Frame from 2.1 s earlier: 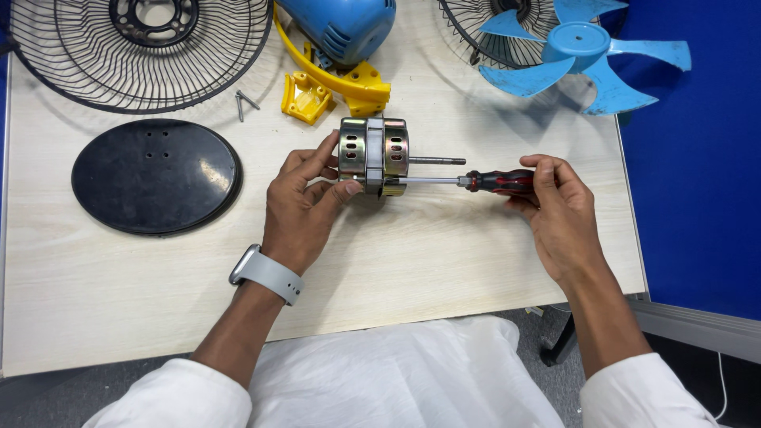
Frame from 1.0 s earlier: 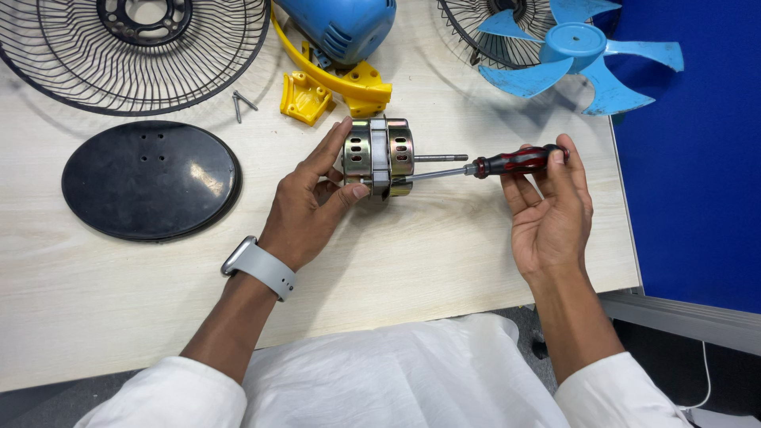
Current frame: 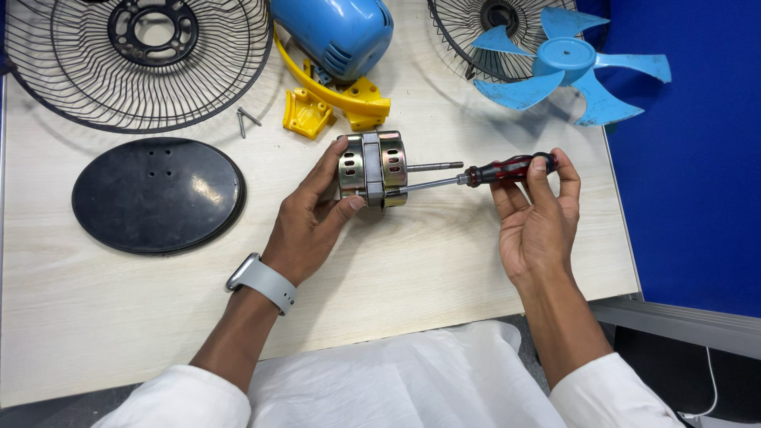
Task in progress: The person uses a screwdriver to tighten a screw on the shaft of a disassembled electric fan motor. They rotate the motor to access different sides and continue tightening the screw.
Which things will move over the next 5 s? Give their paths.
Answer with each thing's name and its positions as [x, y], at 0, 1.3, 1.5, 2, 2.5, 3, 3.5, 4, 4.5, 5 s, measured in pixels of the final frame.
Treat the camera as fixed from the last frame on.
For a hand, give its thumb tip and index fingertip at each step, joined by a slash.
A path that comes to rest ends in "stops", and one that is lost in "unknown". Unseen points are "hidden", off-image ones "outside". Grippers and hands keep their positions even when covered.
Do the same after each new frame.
right hand: [537, 161]/[553, 151] [532, 168]/[543, 143] [532, 167]/[546, 150] [530, 172]/[552, 148] [537, 166]/[551, 147] [547, 161]/[553, 146] [547, 161]/[555, 146] [535, 160]/[551, 159] [547, 159]/[557, 125] [537, 164]/[558, 126]

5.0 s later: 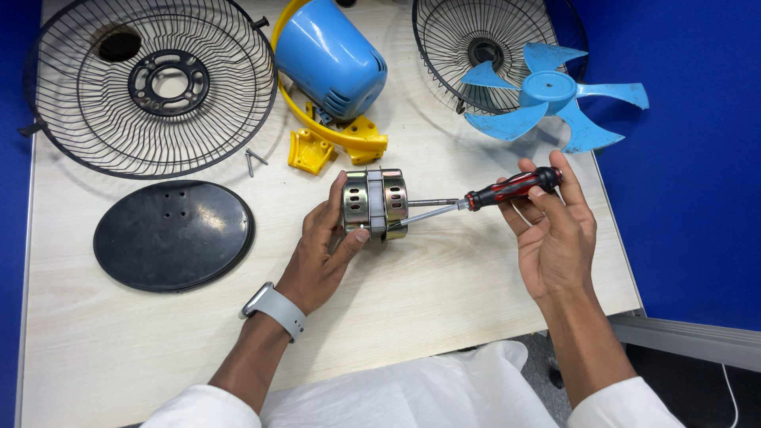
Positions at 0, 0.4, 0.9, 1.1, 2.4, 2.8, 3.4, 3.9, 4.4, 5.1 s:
right hand: [534, 190]/[552, 152] [533, 194]/[550, 155] [534, 189]/[551, 150] [529, 187]/[548, 157] [530, 197]/[552, 169] [542, 192]/[546, 165] [538, 189]/[544, 158] [539, 191]/[545, 164] [542, 190]/[554, 168] [534, 187]/[554, 166]

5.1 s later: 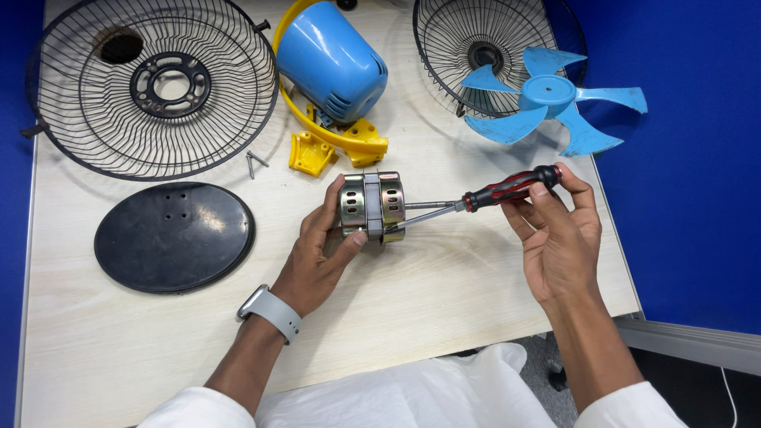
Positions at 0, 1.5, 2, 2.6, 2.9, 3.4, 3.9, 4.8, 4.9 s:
red and black screwdriver: [470, 202] [471, 206] [473, 205] [472, 204] [470, 204] [470, 211] [468, 218] stops
right hand: [533, 190]/[553, 170] [542, 195]/[550, 162] [535, 178]/[528, 165] [531, 182]/[532, 164] [523, 203]/[529, 160] [525, 199]/[524, 179] [511, 230]/[508, 198] [500, 237]/[499, 210] [498, 238]/[499, 215]

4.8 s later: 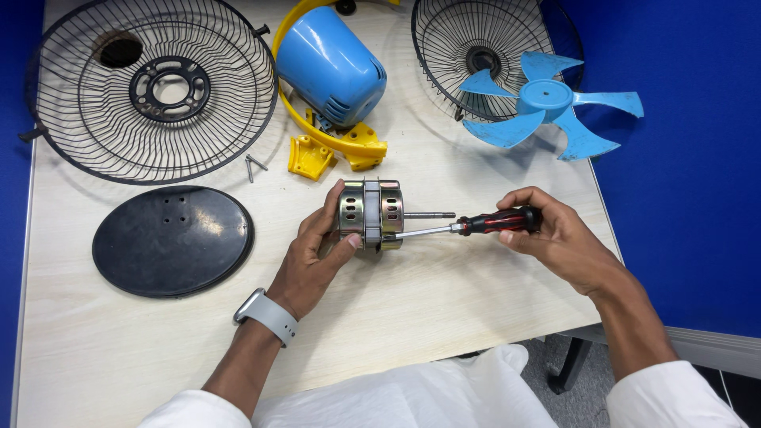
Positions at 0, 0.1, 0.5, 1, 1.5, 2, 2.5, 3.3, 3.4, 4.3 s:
right hand: [499, 241]/[497, 213] [497, 241]/[498, 219] [502, 229]/[493, 227] [494, 250]/[492, 227] [492, 235]/[487, 223] [500, 234]/[502, 221] [495, 249]/[496, 219] [500, 228]/[487, 232] [498, 216]/[484, 213] [491, 238]/[487, 225]

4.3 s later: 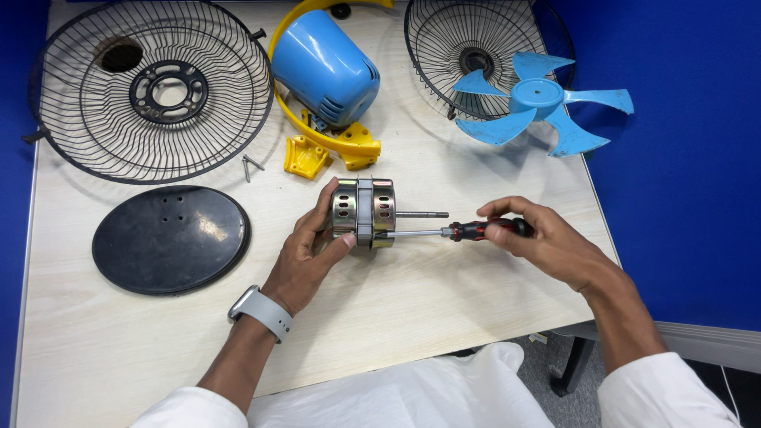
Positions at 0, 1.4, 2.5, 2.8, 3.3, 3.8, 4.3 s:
right hand: [488, 235]/[485, 222] [486, 242]/[489, 211] [485, 243]/[490, 228] [487, 224]/[477, 227] [484, 226]/[484, 235] [476, 235]/[478, 230] [484, 227]/[479, 237]

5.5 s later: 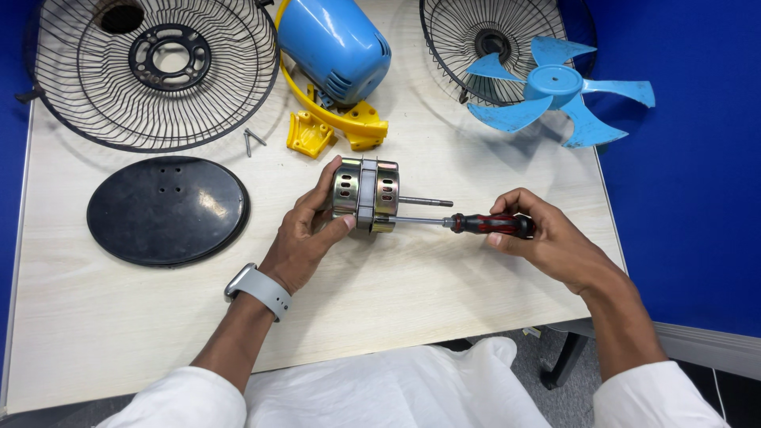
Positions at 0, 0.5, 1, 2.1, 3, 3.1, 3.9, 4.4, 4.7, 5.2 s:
right hand: [485, 243]/[489, 219] [489, 240]/[492, 212] [498, 223]/[490, 219] [492, 236]/[495, 218] [499, 224]/[491, 219] [495, 225]/[488, 214] [490, 241]/[500, 206] [497, 219]/[485, 209] [496, 231]/[499, 212] [489, 236]/[497, 206]

